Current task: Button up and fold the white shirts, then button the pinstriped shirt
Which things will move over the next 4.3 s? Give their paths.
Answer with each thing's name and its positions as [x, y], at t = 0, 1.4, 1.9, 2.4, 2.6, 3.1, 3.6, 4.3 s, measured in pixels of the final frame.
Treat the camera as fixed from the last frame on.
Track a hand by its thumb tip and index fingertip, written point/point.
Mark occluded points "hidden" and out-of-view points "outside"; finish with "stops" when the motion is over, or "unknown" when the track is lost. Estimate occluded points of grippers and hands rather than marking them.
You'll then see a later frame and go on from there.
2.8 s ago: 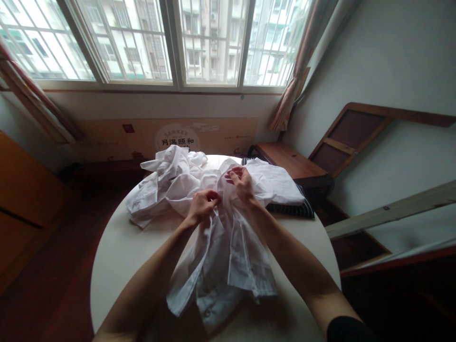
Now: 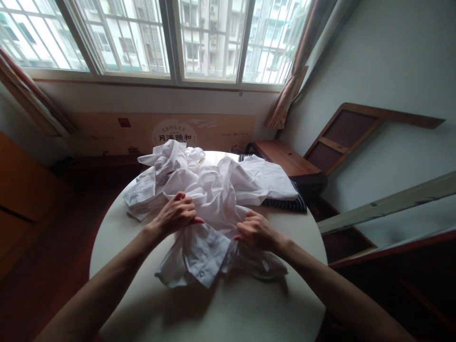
white button-up shirt: [216, 211] [217, 197] stops
left hand: [202, 221]/[188, 221] [216, 206]/[218, 205] [218, 205]/[219, 205] [222, 204]/[221, 204] [221, 205]/[221, 206] [222, 206]/[223, 204] [222, 205]/[222, 207] [224, 208]/[225, 206]
right hand: [235, 238]/[243, 236] [223, 207]/[219, 203] [222, 205]/[220, 203] [225, 205]/[222, 206] stops

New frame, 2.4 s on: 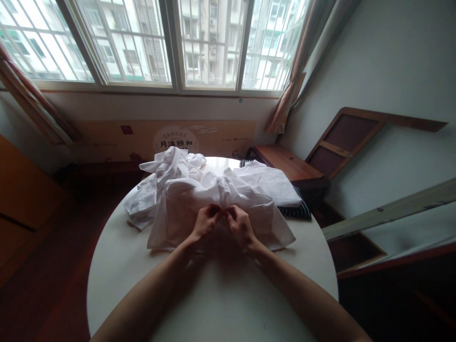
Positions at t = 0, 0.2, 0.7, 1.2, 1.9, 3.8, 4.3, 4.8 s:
white button-up shirt: [219, 202] [220, 203] [221, 203] [221, 203] [222, 205] hidden [184, 170] [184, 170]
white button-up shirt: [275, 182] [275, 182] [275, 182] [275, 182] [275, 182] [266, 184] [264, 185] [230, 229]
right hand: [227, 214]/[225, 214] [228, 214]/[225, 214] [227, 212]/[225, 215] [228, 213]/[226, 215] [228, 210]/[225, 215] [261, 185]/[271, 177] [282, 181]/[282, 180] [258, 264]/[254, 259]

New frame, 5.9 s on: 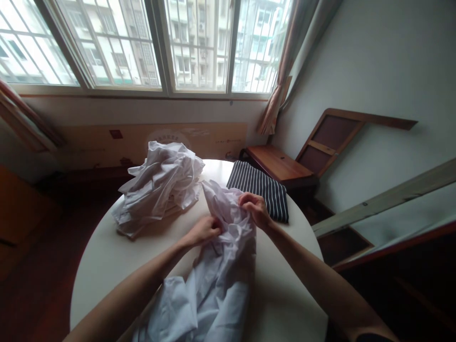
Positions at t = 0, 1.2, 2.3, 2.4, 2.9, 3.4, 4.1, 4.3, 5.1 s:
white button-up shirt: [217, 266] [206, 255] [218, 250] [218, 250] [215, 249] stops
left hand: [219, 232]/[218, 235] [163, 204]/[164, 204] [215, 208]/[209, 201] [215, 207]/[210, 200] [217, 193]/[212, 195] [215, 191]/[212, 191] [214, 191]/[214, 191] [214, 193]/[214, 194] [214, 191]/[214, 190]
right hand: [244, 205]/[241, 206] [238, 194]/[233, 190] [228, 196]/[230, 187] [231, 195]/[231, 186] [224, 197]/[220, 194] [217, 190]/[213, 189] [214, 192]/[213, 194] stops

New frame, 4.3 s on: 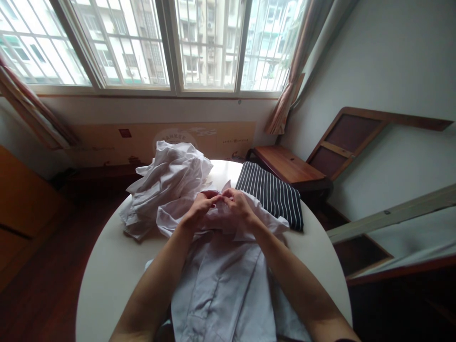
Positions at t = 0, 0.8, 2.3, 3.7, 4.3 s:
left hand: [224, 197]/[223, 198] [223, 195]/[223, 194] [223, 194]/[220, 195] [222, 193]/[224, 191] [215, 190]/[216, 186]
right hand: [222, 197]/[220, 199] [223, 195]/[221, 196] [226, 191]/[225, 191] [223, 191]/[222, 192] [236, 174]/[237, 180]

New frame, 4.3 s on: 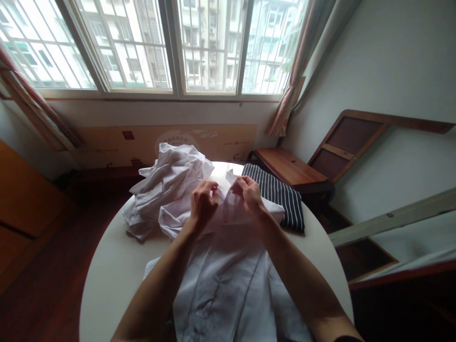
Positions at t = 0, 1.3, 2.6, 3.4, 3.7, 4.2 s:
left hand: [216, 191]/[218, 187] [229, 200]/[226, 201] [217, 218]/[218, 219] [227, 217]/[228, 217] [226, 212]/[224, 213] [227, 212]/[225, 214]
right hand: [237, 176]/[237, 181] [229, 199]/[227, 201] [235, 227]/[231, 229] [231, 214]/[228, 212] stops

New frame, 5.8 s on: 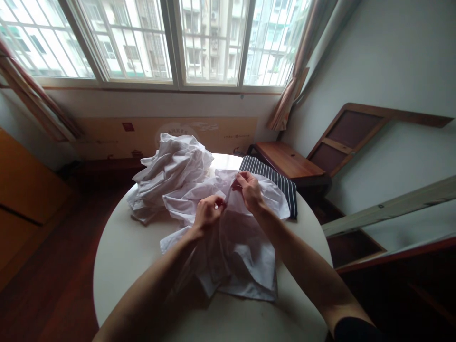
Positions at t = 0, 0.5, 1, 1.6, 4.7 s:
white button-up shirt: [228, 231] [227, 229] [226, 230] [227, 230] [174, 174]
left hand: [226, 205]/[225, 206] [226, 205]/[223, 205] [226, 205]/[224, 206] [226, 207]/[231, 206] [180, 186]/[168, 171]
right hand: [237, 175]/[239, 176] [227, 203]/[226, 203] [227, 205]/[226, 205] [229, 202]/[229, 204] [202, 164]/[204, 164]

